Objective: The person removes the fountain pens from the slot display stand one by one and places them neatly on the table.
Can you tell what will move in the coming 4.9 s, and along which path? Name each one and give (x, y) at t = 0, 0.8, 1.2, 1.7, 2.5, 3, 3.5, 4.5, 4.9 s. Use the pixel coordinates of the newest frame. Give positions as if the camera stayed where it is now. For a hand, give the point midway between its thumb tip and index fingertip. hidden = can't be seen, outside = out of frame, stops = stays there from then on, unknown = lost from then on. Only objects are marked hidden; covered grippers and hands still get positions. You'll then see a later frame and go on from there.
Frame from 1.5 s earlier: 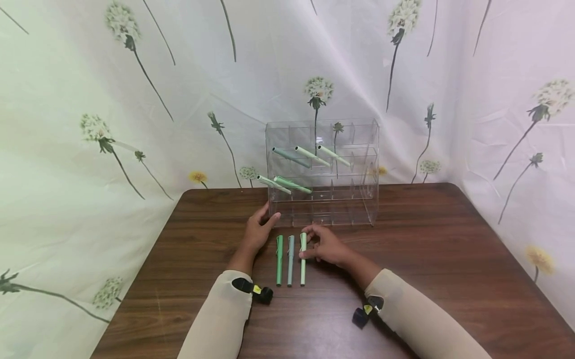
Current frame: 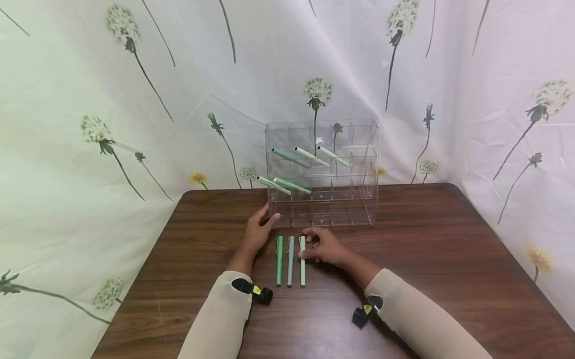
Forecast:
right hand: (289, 243) (293, 241) (296, 238) (299, 230) (291, 211) (287, 192) (283, 186) (275, 183) (273, 184)

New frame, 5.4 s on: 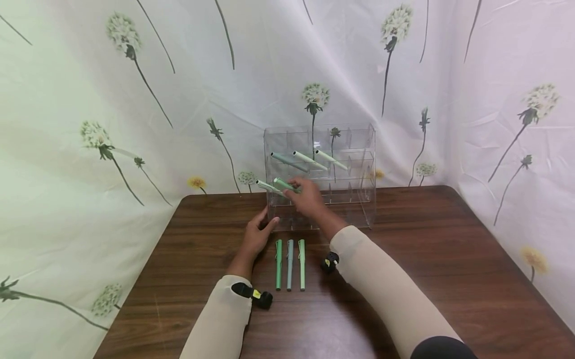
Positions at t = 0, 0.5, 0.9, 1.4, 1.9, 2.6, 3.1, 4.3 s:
mint green fountain pen: (290, 187) (293, 186) (296, 181) (304, 174) (308, 171) (311, 195) (312, 214) (314, 251)
right hand: (273, 187) (275, 185) (279, 180) (286, 172) (293, 164) (302, 175) (304, 194) (301, 236)

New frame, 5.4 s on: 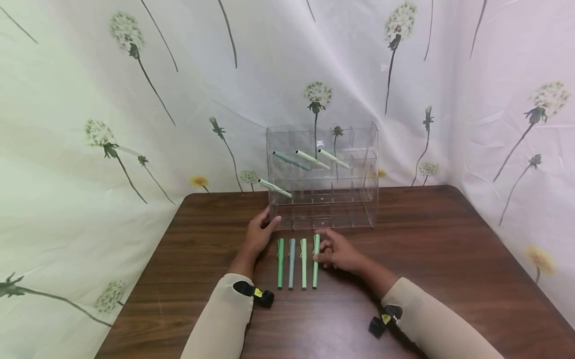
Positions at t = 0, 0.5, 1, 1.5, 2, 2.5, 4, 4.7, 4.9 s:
right hand: (302, 244) (302, 246) (301, 248) (302, 249) (301, 248) (301, 247) (291, 212) (277, 191) (273, 189)

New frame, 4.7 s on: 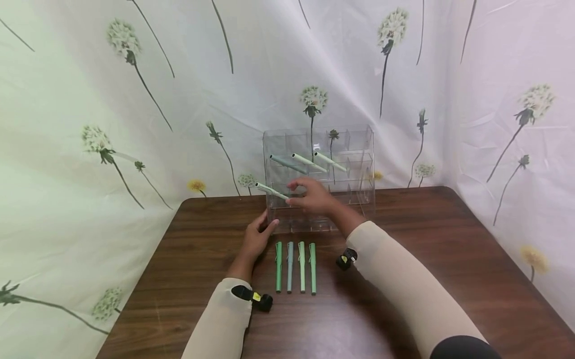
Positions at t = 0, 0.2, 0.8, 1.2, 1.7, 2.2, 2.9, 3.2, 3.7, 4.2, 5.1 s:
pale whitish-green fountain pen: (272, 191) (272, 191) (272, 191) (273, 191) (273, 190) (274, 187) (275, 178) (276, 179) (285, 199) (293, 218) (321, 250)
right hand: (274, 195) (270, 193) (262, 193) (260, 192) (258, 191) (259, 191) (259, 181) (260, 180) (270, 200) (279, 219) (304, 234)

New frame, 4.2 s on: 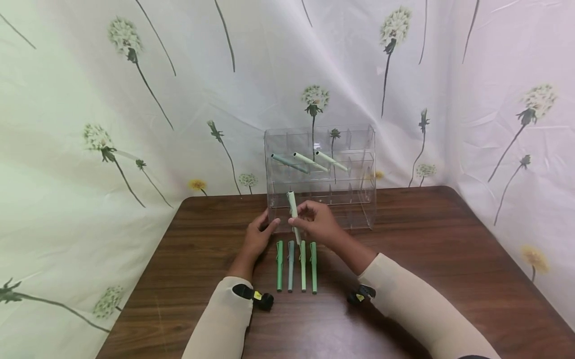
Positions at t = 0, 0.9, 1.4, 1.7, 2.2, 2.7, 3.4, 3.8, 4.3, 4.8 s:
pale whitish-green fountain pen: (295, 217) (322, 249) (327, 255) (326, 260) (325, 263) stops
right hand: (281, 218) (305, 233) (312, 239) (312, 245) stops

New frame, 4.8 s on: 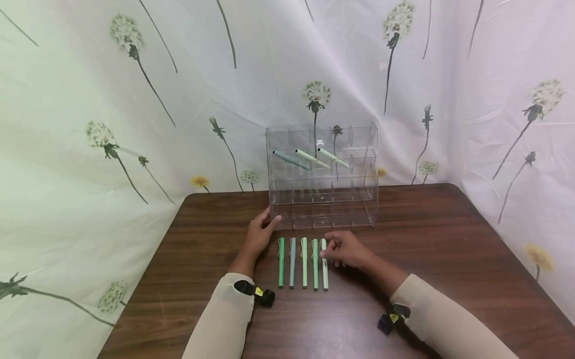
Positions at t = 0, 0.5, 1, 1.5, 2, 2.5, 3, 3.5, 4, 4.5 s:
right hand: (310, 245) (311, 241) (317, 223) (319, 190) (326, 163) (327, 157) (320, 159) (317, 158) (317, 159) (319, 150)

